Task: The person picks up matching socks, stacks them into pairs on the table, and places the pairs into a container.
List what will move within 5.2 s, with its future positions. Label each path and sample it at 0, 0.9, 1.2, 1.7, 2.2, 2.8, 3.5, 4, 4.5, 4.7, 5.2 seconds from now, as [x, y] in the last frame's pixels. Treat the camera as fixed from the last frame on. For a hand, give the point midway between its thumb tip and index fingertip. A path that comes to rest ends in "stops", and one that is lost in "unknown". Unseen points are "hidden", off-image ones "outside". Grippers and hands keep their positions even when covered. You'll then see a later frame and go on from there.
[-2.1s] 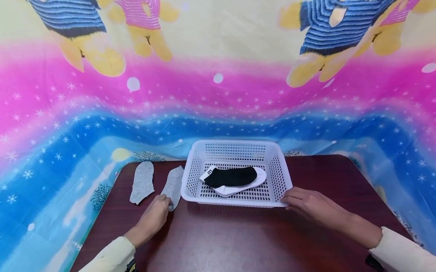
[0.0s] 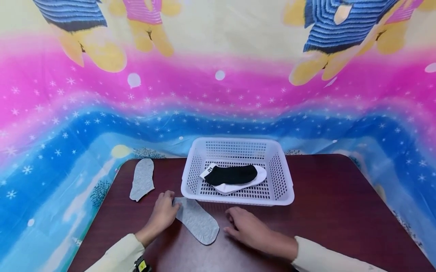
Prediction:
light gray ankle sock: [197, 221] [200, 221] [203, 222] [217, 231] [240, 242] [248, 240] [246, 237] stops
left hand: [178, 200] [182, 206] [184, 209] [197, 218] [214, 228] [217, 233] [213, 231] [213, 231] [200, 221] [185, 213] [143, 194]
right hand: [228, 223] [219, 226] [225, 225] [245, 233] [266, 234] [271, 222] [270, 223] [270, 224] [280, 215] [292, 203] [294, 203]

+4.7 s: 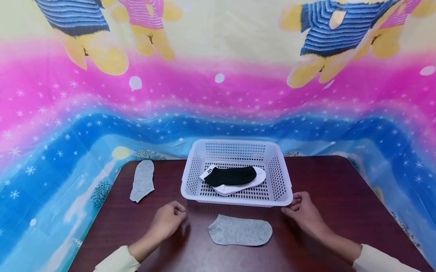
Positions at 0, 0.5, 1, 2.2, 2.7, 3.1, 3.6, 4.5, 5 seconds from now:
light gray ankle sock: [143, 181] [143, 181] [143, 179] [151, 202] [159, 213] [167, 219] [165, 217] [161, 218] [180, 234]
left hand: [185, 213] [144, 195] [146, 197] [172, 217] [181, 221] [158, 199] [146, 201] [141, 208] [163, 218]
right hand: [291, 203] [292, 203] [287, 207] [285, 208] [281, 206] [242, 227] [190, 223] [179, 219] [199, 237]

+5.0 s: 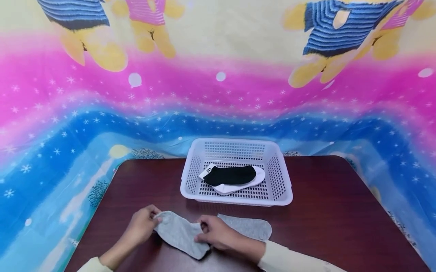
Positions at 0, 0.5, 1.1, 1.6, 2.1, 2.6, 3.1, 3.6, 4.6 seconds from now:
light gray ankle sock: [181, 234] [229, 255] [243, 261] [243, 261] [242, 261] [242, 260] [242, 262] [241, 260] [232, 259]
left hand: [163, 218] [201, 251] [216, 259] [214, 258] [216, 256] [216, 257] [216, 258] [221, 247] [235, 256]
right hand: [199, 237] [255, 254] [271, 259] [272, 256] [270, 260] [274, 261] [274, 266] [264, 262] [240, 258]

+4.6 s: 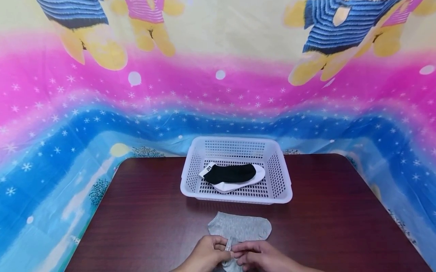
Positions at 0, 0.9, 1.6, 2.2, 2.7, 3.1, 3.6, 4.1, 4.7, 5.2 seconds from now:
light gray ankle sock: [232, 257] [224, 254] [230, 238] [237, 227] [238, 226] [238, 227] [239, 226] [240, 228] stops
left hand: [234, 254] [222, 245] [209, 228] [214, 222] [215, 221] [214, 223] [214, 222] [216, 225] [216, 230] [219, 230]
right hand: [240, 256] [239, 264] [257, 240] [265, 220] [266, 219] [265, 221] [265, 221] [265, 229] [266, 231] [266, 233]

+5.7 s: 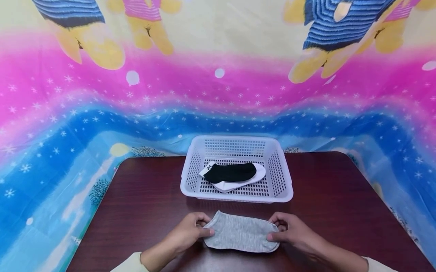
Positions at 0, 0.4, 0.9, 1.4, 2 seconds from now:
light gray ankle sock: [240, 233] [242, 229] [243, 201] [241, 167] [236, 153]
left hand: [217, 232] [217, 224] [214, 196] [217, 163] [216, 148]
right hand: [272, 235] [275, 228] [280, 199] [275, 164] [263, 148]

